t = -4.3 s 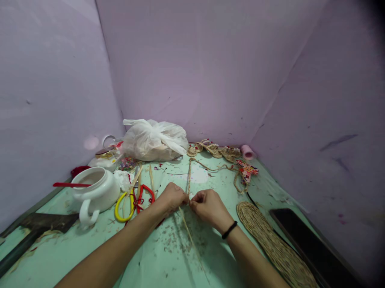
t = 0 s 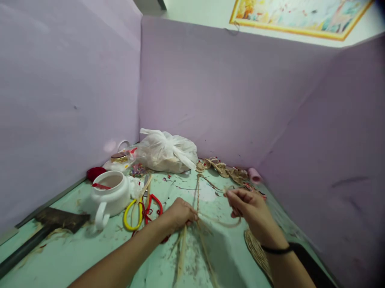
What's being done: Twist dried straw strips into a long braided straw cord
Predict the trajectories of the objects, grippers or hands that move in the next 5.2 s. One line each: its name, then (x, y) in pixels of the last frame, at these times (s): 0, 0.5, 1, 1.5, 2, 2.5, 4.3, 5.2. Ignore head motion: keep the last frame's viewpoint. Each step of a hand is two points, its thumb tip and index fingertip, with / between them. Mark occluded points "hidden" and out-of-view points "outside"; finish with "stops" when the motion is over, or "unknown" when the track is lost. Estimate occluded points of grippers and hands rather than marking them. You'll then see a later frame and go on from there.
thin dried straw strip: (226, 224) (209, 234) (215, 232) (216, 233) hidden hidden hidden hidden
left hand: (197, 218)/(198, 219) (200, 218)/(197, 221) (201, 217)/(198, 221) (203, 218)/(199, 223) (200, 218)/(198, 223) (200, 219)/(197, 223) (208, 245)/(207, 246) (200, 225)/(200, 229)
right hand: (224, 192)/(228, 200) (204, 217)/(203, 222) (203, 213)/(205, 226) (203, 215)/(205, 225) (202, 222)/(208, 227) (198, 218)/(201, 221) (199, 221)/(202, 224) (205, 225)/(206, 232)

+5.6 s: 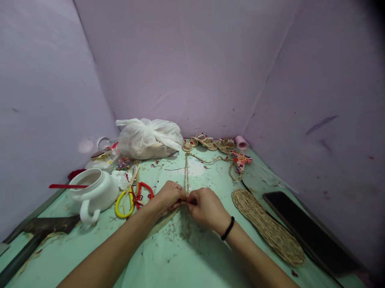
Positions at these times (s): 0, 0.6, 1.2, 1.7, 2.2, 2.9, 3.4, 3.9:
left hand: (188, 197)/(185, 200) (186, 200)/(187, 202) (191, 219)/(193, 215) (188, 196)/(191, 197) (188, 201)/(185, 204) (184, 202)/(182, 203) (179, 208)/(181, 210) (187, 213)/(186, 212)
right hand: (191, 205)/(189, 209) (189, 199)/(191, 203) (191, 201)/(190, 201) (189, 197)/(192, 199) (193, 201)/(192, 203) (192, 193)/(191, 197) (187, 203)/(189, 205) (186, 208)/(189, 209)

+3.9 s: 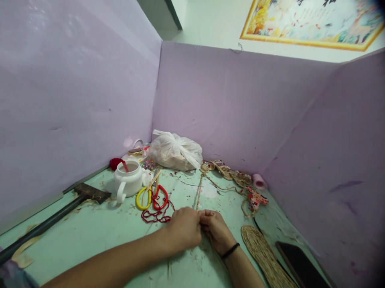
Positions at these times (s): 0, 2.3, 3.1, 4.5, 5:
right hand: (198, 219)/(200, 221) (197, 218)/(199, 219) (208, 222)/(207, 227) (215, 172)/(214, 172) (158, 171)/(159, 173)

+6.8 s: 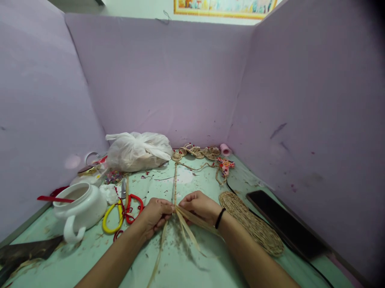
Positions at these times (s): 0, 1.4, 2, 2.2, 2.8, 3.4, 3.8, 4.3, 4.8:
wide dried straw strip: (197, 221) (164, 219) (176, 242) (174, 243) (163, 249) hidden hidden hidden hidden
left hand: (175, 209)/(172, 213) (178, 209)/(173, 218) (178, 207)/(178, 213) (178, 209)/(176, 216) (172, 215)/(174, 218) (177, 227)/(180, 222) (185, 227)/(184, 231) (177, 215)/(178, 217) (178, 214)/(178, 217)
right hand: (181, 207)/(181, 210) (179, 208)/(182, 213) (172, 207)/(177, 210) (175, 208)/(181, 211) (179, 212)/(180, 215) (180, 213)/(179, 214) (179, 211)/(181, 213) (178, 209)/(178, 213) (184, 210)/(182, 215)

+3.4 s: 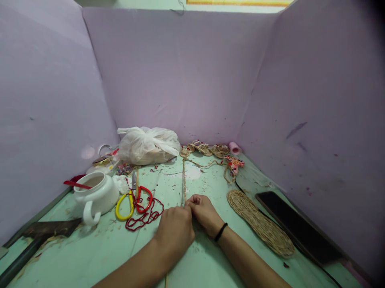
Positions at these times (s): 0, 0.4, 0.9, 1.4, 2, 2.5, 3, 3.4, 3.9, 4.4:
left hand: (185, 219)/(188, 215) (193, 219)/(192, 224) (185, 208)/(186, 210) (186, 207)/(186, 210) (187, 207)/(187, 210) (189, 206)/(187, 210) (180, 216)/(181, 220) unknown
right hand: (188, 206)/(187, 207) (187, 205)/(189, 207) (186, 202)/(186, 206) (192, 204)/(189, 208) (191, 217)/(187, 224) (187, 205)/(189, 209) (189, 209)/(189, 211) (188, 209)/(189, 211) (187, 206)/(188, 209) (193, 211)/(193, 217)

